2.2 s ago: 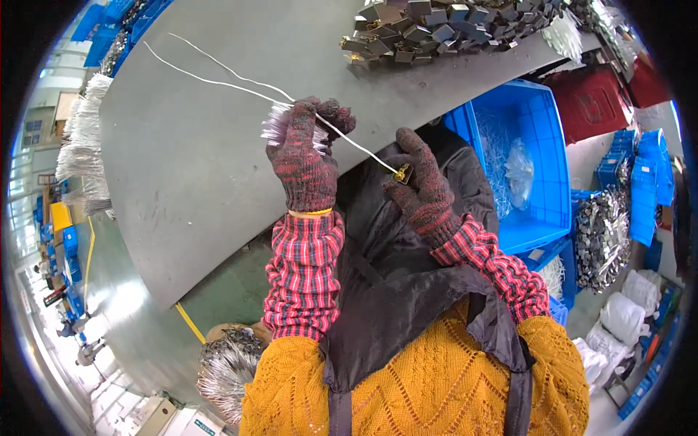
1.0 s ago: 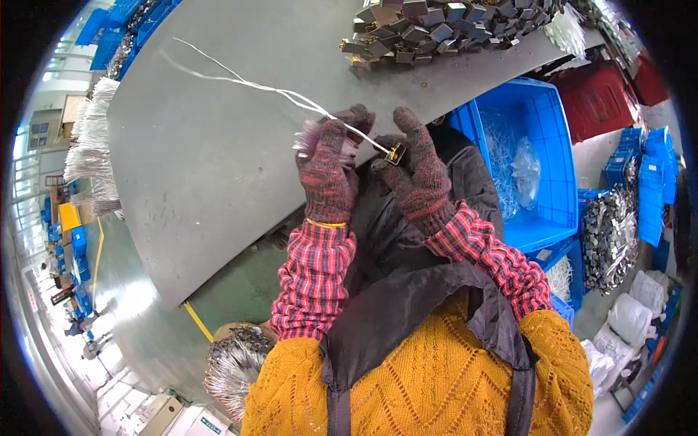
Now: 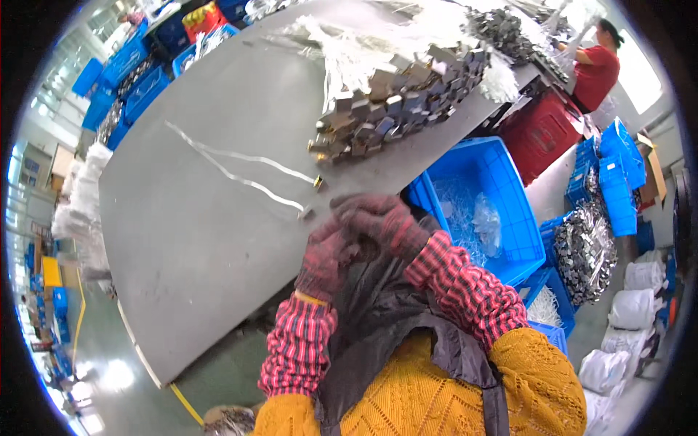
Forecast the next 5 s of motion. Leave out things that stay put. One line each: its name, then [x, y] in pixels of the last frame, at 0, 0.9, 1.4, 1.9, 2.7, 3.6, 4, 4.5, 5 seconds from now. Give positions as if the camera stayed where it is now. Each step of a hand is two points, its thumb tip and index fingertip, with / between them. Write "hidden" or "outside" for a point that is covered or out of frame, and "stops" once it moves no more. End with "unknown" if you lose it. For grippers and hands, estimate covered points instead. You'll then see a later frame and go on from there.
bundle of short clear plastic sleeves: hidden hidden [416, 169] [307, 173] [350, 218] [399, 191] [420, 179] [356, 175] [305, 183]
white wire with metal block: hidden hidden [453, 205] [419, 237] [300, 165] [279, 135] stops
white wire with metal block: hidden hidden hidden hidden hidden hidden [447, 163] [441, 238] [420, 240]
left hand: [352, 227]/[361, 215] [361, 210]/[366, 206] [431, 155]/[440, 157] [314, 157]/[326, 153] [379, 204]/[379, 196] [296, 192]/[298, 190] [449, 179]/[442, 173] [364, 159]/[373, 155] [315, 165]/[323, 161]
right hand: [351, 214]/[341, 207] [395, 85]/[397, 68] [499, 296]/[498, 287] [516, 313]/[516, 307] [433, 266]/[425, 262] [385, 85]/[388, 67] [485, 248]/[484, 248] [508, 323]/[509, 317] [509, 316]/[510, 311]

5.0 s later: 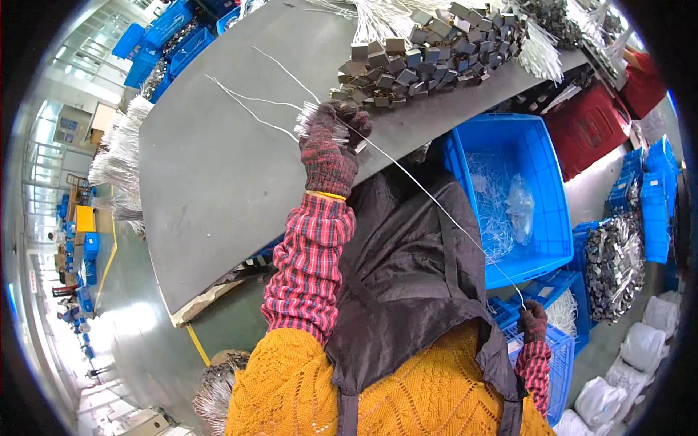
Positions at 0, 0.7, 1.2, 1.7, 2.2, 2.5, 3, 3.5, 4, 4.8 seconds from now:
bundle of short clear plastic sleeves: [318, 124] [348, 161] [323, 159] [299, 158] [406, 109] [364, 125] [333, 130] [324, 135] [315, 135] [358, 156]
white wire with metal block: [434, 199] [302, 110] [286, 91] stops
white wire with metal block: hidden hidden hidden [396, 51] [462, 157] [462, 196] [446, 196] [440, 179] [429, 185] [394, 154]
left hand: [329, 108]/[338, 106] [364, 148]/[371, 148] [334, 123]/[333, 125] [307, 141]/[315, 139] [413, 91]/[428, 95] [366, 106]/[384, 105] [336, 110]/[348, 109] [335, 123]/[343, 120] [319, 118]/[326, 116] [380, 130]/[394, 133]
right hand: [523, 309]/[525, 303] [394, 188]/[402, 151] [349, 127]/[354, 94] [408, 95]/[406, 78] [523, 272]/[529, 257] [536, 316]/[537, 308] [532, 315]/[533, 308] [522, 292]/[522, 285] [527, 302]/[528, 295] [502, 272]/[500, 267]

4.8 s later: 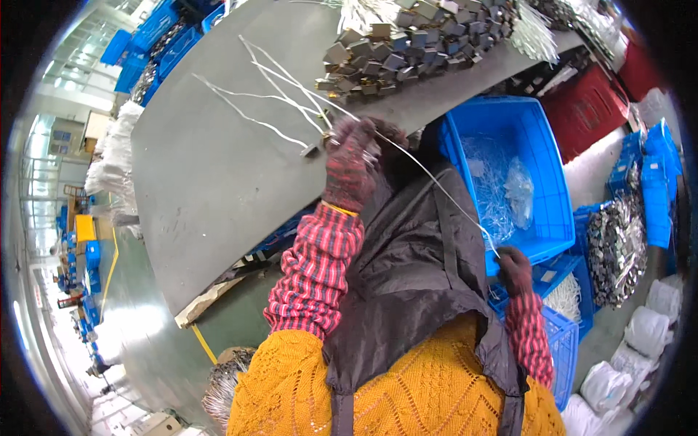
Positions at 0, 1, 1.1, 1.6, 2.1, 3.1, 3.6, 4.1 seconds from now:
bundle of short clear plastic sleeves: [351, 146] [269, 152] [263, 152] [374, 139] [360, 119] [347, 148] [288, 136] [323, 139]
white wire with metal block: [390, 142] [269, 96] stops
white wire with metal block: hidden hidden hidden [406, 86] [456, 196] [303, 102] [309, 121] [293, 96]
left hand: [373, 118]/[388, 120] [295, 130]/[299, 131] [276, 134]/[283, 133] [392, 131]/[396, 126] [367, 102]/[379, 101] [366, 133]/[377, 134] [288, 119]/[300, 114] [340, 131]/[335, 125]
right hand: [506, 261]/[504, 256] [357, 98]/[352, 63] [365, 58]/[366, 25] [434, 177]/[428, 157] [535, 311]/[538, 301] [420, 183]/[428, 148] [410, 191]/[412, 167] [360, 154]/[361, 124]

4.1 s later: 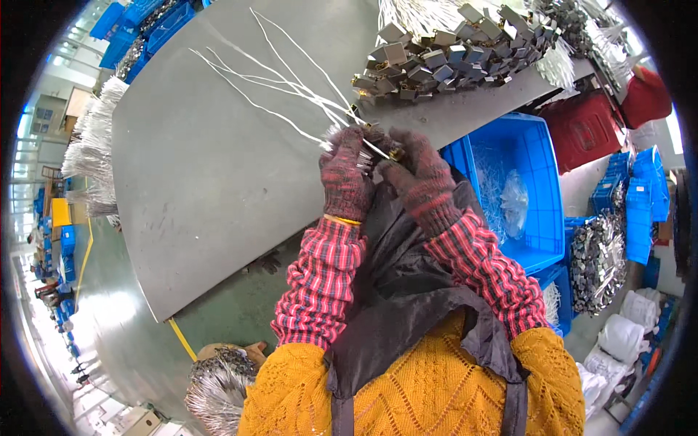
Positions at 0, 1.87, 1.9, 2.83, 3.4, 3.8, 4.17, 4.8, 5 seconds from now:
bundle of short clear plastic sleeves: [347, 149] [443, 190] [434, 186] [333, 169] [358, 183] [371, 176] [382, 171] [397, 163] [457, 169]
white wire with metal block: [304, 93] [318, 58] [318, 58] [318, 58] [318, 58] [318, 58] hidden hidden hidden
white wire with metal block: hidden [485, 234] [480, 240] [438, 235] [282, 120] [220, 123] [288, 31] [345, 37] [345, 37]
white wire with metal block: hidden [475, 110] [475, 110] [475, 110] [475, 110] [475, 110] [475, 110] [480, 99] [493, 146]
left hand: [368, 143]/[360, 134] [452, 173]/[465, 174] [440, 169]/[455, 170] [327, 152]/[349, 145] [375, 164]/[387, 167] [353, 164]/[359, 156] [319, 140]/[325, 138] [414, 148]/[426, 145] [463, 150]/[477, 156]
right hand: [386, 169]/[390, 136] [516, 331]/[515, 322] [517, 331]/[516, 322] [513, 306]/[513, 298] [393, 202]/[404, 157] [362, 181]/[373, 142] [394, 136]/[387, 111] [497, 184]/[496, 164] [498, 271]/[503, 255]

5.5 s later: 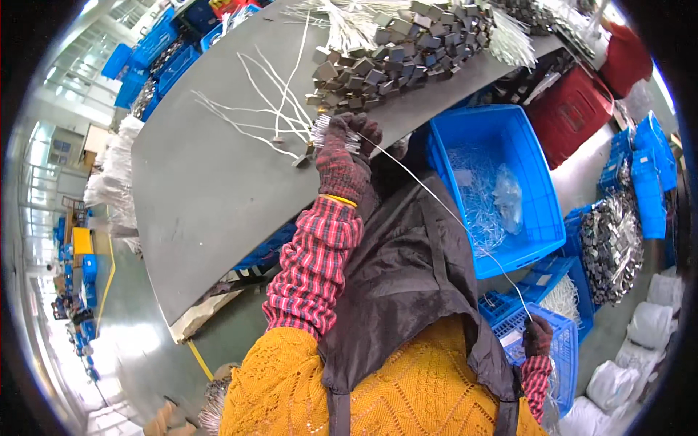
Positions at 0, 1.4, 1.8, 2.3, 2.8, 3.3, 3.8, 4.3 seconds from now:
bundle of short clear plastic sleeves: [333, 134] [326, 163] [309, 159] [289, 154] [355, 155] [366, 146] [311, 136] [351, 165]
white wire with metal block: [438, 201] [278, 112] [259, 112] hidden hidden hidden hidden hidden
white wire with metal block: hidden hidden hidden hidden [380, 99] [435, 198] [423, 201] [385, 194]
left hand: [334, 119]/[347, 118] [334, 145]/[343, 144] [292, 141]/[297, 143] [294, 140]/[308, 139] [358, 146]/[368, 145] [369, 130]/[380, 130] [313, 121]/[321, 116] [341, 139]/[342, 137]
right hand: [532, 323]/[531, 318] [368, 187]/[373, 146] [348, 137]/[355, 103] [371, 91]/[378, 71] [400, 166]/[407, 152] [529, 306]/[533, 295] [538, 304]/[543, 294] [478, 237]/[478, 228]

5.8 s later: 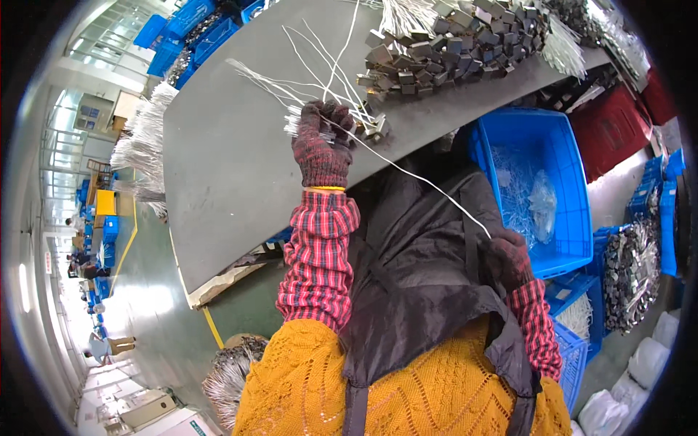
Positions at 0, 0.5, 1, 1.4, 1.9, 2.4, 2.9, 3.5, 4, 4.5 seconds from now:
bundle of short clear plastic sleeves: [309, 124] [359, 152] [371, 160] [346, 147] [321, 134] [434, 130] [358, 117] hidden hidden [322, 128]
white wire with metal block: [365, 146] [333, 122] [315, 109] [311, 94] [322, 66] stops
white wire with metal block: hidden hidden hidden hidden hidden [469, 165] [462, 198] [399, 111] [326, 100] hidden
left hand: [307, 106]/[318, 104] [367, 134]/[375, 132] [382, 140]/[392, 140] [351, 121]/[356, 121] [329, 121]/[341, 119] [443, 115]/[452, 117] [359, 100]/[372, 99] [432, 143]/[444, 145] [381, 132]/[390, 135] [322, 121]/[333, 119]
right hand: [492, 244]/[486, 243] [472, 201]/[472, 179] [417, 184]/[428, 142] [384, 155]/[391, 119] [433, 79]/[437, 59] [531, 281]/[532, 275] [541, 317]/[547, 310] [493, 228]/[496, 211] [399, 158]/[407, 122] [416, 38]/[412, 24]

